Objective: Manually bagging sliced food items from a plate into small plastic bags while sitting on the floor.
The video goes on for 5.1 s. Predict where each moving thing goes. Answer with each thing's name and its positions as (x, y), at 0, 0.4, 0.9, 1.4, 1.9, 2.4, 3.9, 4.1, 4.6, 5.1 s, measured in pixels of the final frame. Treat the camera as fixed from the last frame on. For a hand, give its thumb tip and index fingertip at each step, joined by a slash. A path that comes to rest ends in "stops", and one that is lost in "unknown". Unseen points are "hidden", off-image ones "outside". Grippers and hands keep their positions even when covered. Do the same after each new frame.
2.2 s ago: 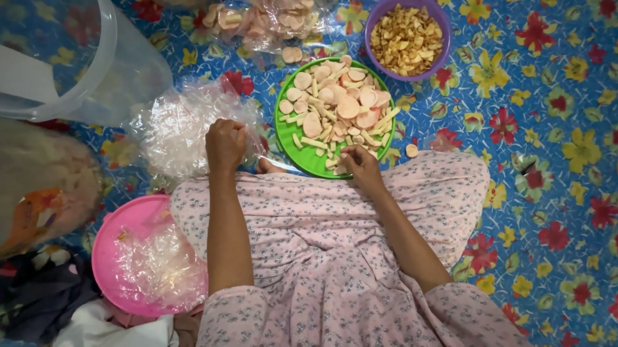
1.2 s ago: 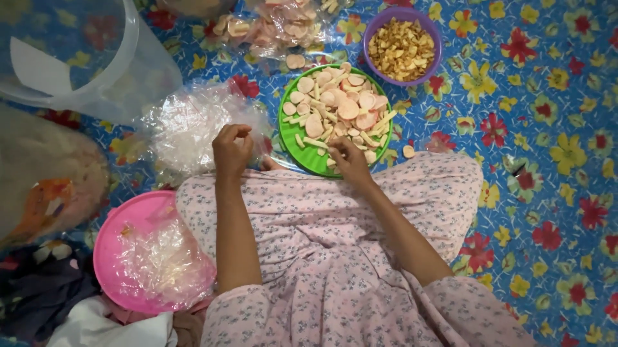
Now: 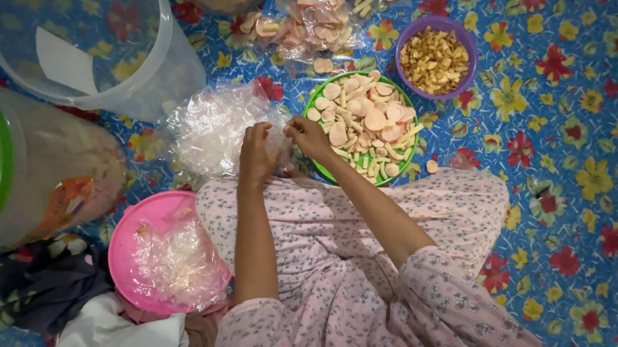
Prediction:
small clear plastic bag: (277, 138) (277, 130) (277, 132) (273, 141) (277, 139) (337, 130) (366, 156) (364, 159) (361, 163) (362, 164)
left hand: (278, 151)/(271, 127) (258, 139)/(262, 136) (253, 132)/(256, 130) (248, 138)/(257, 129) (243, 131)/(247, 126) (273, 142)/(275, 119) (350, 162)/(338, 140) (370, 171)/(346, 137) (355, 164)/(344, 138) (354, 163)/(347, 139)
right hand: (287, 129)/(286, 130) (296, 123)/(295, 123) (295, 128)/(300, 124) (289, 142)/(293, 135) (298, 130)/(300, 129) (358, 137)/(359, 135) (381, 165)/(379, 162) (378, 168)/(374, 165) (374, 168)/(372, 164) (371, 168)/(370, 165)

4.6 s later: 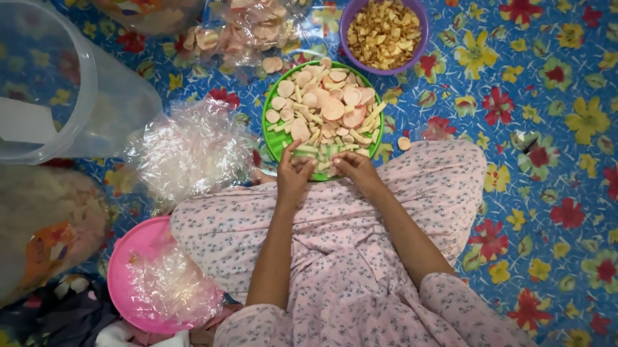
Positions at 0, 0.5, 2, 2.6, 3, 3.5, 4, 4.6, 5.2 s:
small clear plastic bag: (322, 159) (320, 161) (324, 171) (323, 165) (327, 166) (330, 162) (310, 162) (309, 165) (325, 166)
small round pink slice: hidden hidden hidden (360, 156) (360, 156) (360, 156) (360, 157) (356, 155) (335, 163)
left hand: (314, 162)/(297, 138) (313, 162)/(298, 140) (320, 170)/(316, 170) (314, 166)/(316, 160) (324, 174)/(319, 157) (318, 164)/(312, 155) (312, 163)/(306, 155) (311, 166)/(306, 157) (321, 172)/(317, 162)
right hand: (336, 161)/(335, 157) (331, 163)/(331, 159) (329, 166)/(330, 167) (335, 168)/(329, 168) (338, 170)/(329, 169) (348, 161)/(342, 152) (361, 165)/(365, 148) (354, 161)/(356, 150) (338, 167)/(339, 163)

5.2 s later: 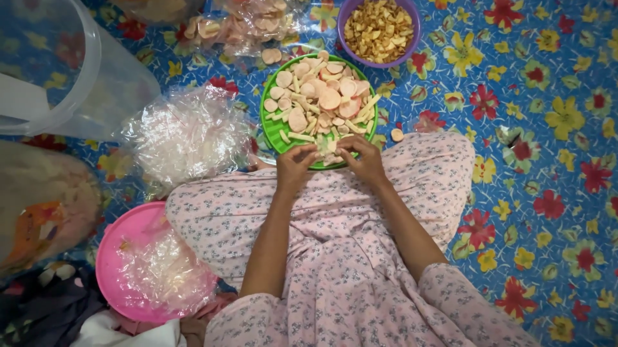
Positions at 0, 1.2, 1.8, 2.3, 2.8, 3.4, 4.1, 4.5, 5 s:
small clear plastic bag: (324, 150) (325, 154) (325, 150) (308, 150) (313, 152) (324, 152) (322, 153) (321, 154) (312, 153)
left hand: (320, 157)/(316, 147) (327, 160)/(325, 147) (318, 153)/(315, 142) (305, 147)/(298, 137) (309, 149)/(304, 139) (322, 157)/(320, 142) (325, 160)/(323, 140) (325, 162)/(323, 144) (311, 154)/(306, 141)
right hand: (337, 151)/(338, 147) (332, 156)/(338, 137) (339, 145)/(346, 129) (328, 166)/(332, 155) (331, 156)/(333, 150) (329, 150)/(333, 144) (329, 151)/(330, 146) stops

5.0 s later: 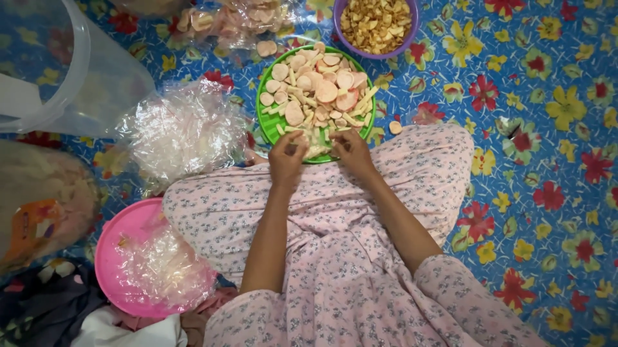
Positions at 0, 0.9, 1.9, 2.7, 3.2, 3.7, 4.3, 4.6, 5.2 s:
left hand: (309, 146)/(304, 133) (313, 147)/(307, 133) (315, 146)/(313, 133) (320, 153)/(318, 137) (321, 156)/(317, 135) (318, 156)/(315, 138) (305, 145)/(295, 125) (308, 145)/(298, 126) (308, 147)/(299, 128)
right hand: (331, 146)/(328, 137) (328, 142)/(330, 137) (332, 140)/(330, 136) (327, 147)/(328, 140) (328, 145)/(327, 143) (323, 153)/(323, 147) (320, 162)/(319, 152) stops

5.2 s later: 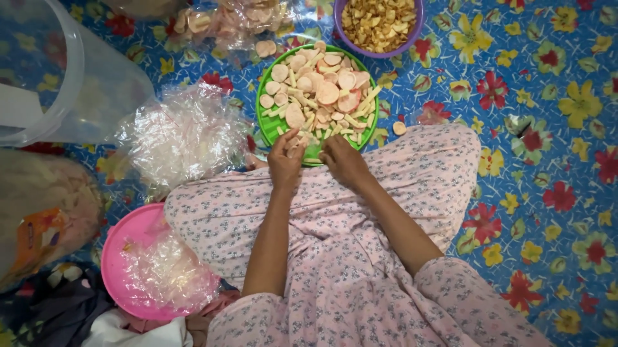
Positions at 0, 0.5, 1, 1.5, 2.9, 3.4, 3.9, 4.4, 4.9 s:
small clear plastic bag: (300, 142) (308, 147) (311, 148) (312, 147) (319, 145) (319, 153) (321, 158) (317, 160) (290, 104)
left hand: (309, 147)/(300, 129) (313, 152)/(309, 135) (316, 154)/(314, 138) (317, 150)/(310, 133) (322, 149)/(313, 130) (317, 146)/(315, 141) (322, 152)/(319, 148) (312, 148)/(311, 148) (282, 98)/(281, 94)
right hand: (323, 158)/(323, 150) (328, 143)/(332, 136) (327, 146)/(331, 138) (325, 149)/(328, 140) (327, 145)/(325, 142) (324, 152)/(325, 144) (322, 155)/(323, 151) (323, 152)/(326, 153) (332, 140)/(330, 140)

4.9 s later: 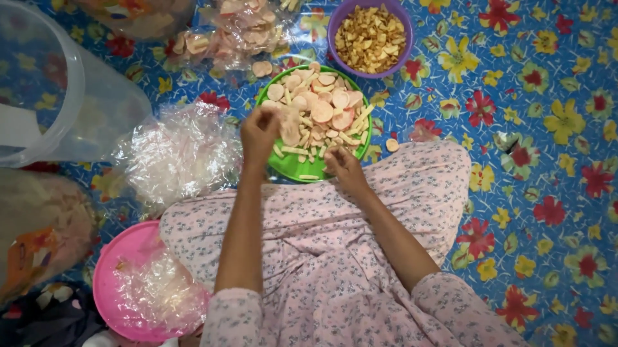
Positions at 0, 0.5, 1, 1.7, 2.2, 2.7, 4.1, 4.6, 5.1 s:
small clear plastic bag: (285, 121) (261, 61) stops
small clear plastic bag: hidden hidden hidden (234, 131) (279, 128) (292, 125) (294, 132) (295, 144) (296, 145)
left hand: (277, 116)/(276, 112) (230, 96)/(223, 85) (258, 143)/(242, 127) (242, 128)/(242, 125) (308, 153)/(301, 138) (273, 137)/(276, 134) (276, 135)/(273, 135) (298, 147)/(294, 142) (293, 147)/(288, 147)
right hand: (325, 155)/(323, 155) (322, 159)/(322, 157) (317, 132)/(317, 128) (314, 142)/(312, 140) (298, 127)/(297, 124) (317, 118)/(314, 113) (316, 132)/(316, 132) (298, 151)/(302, 148) (308, 142)/(309, 142)

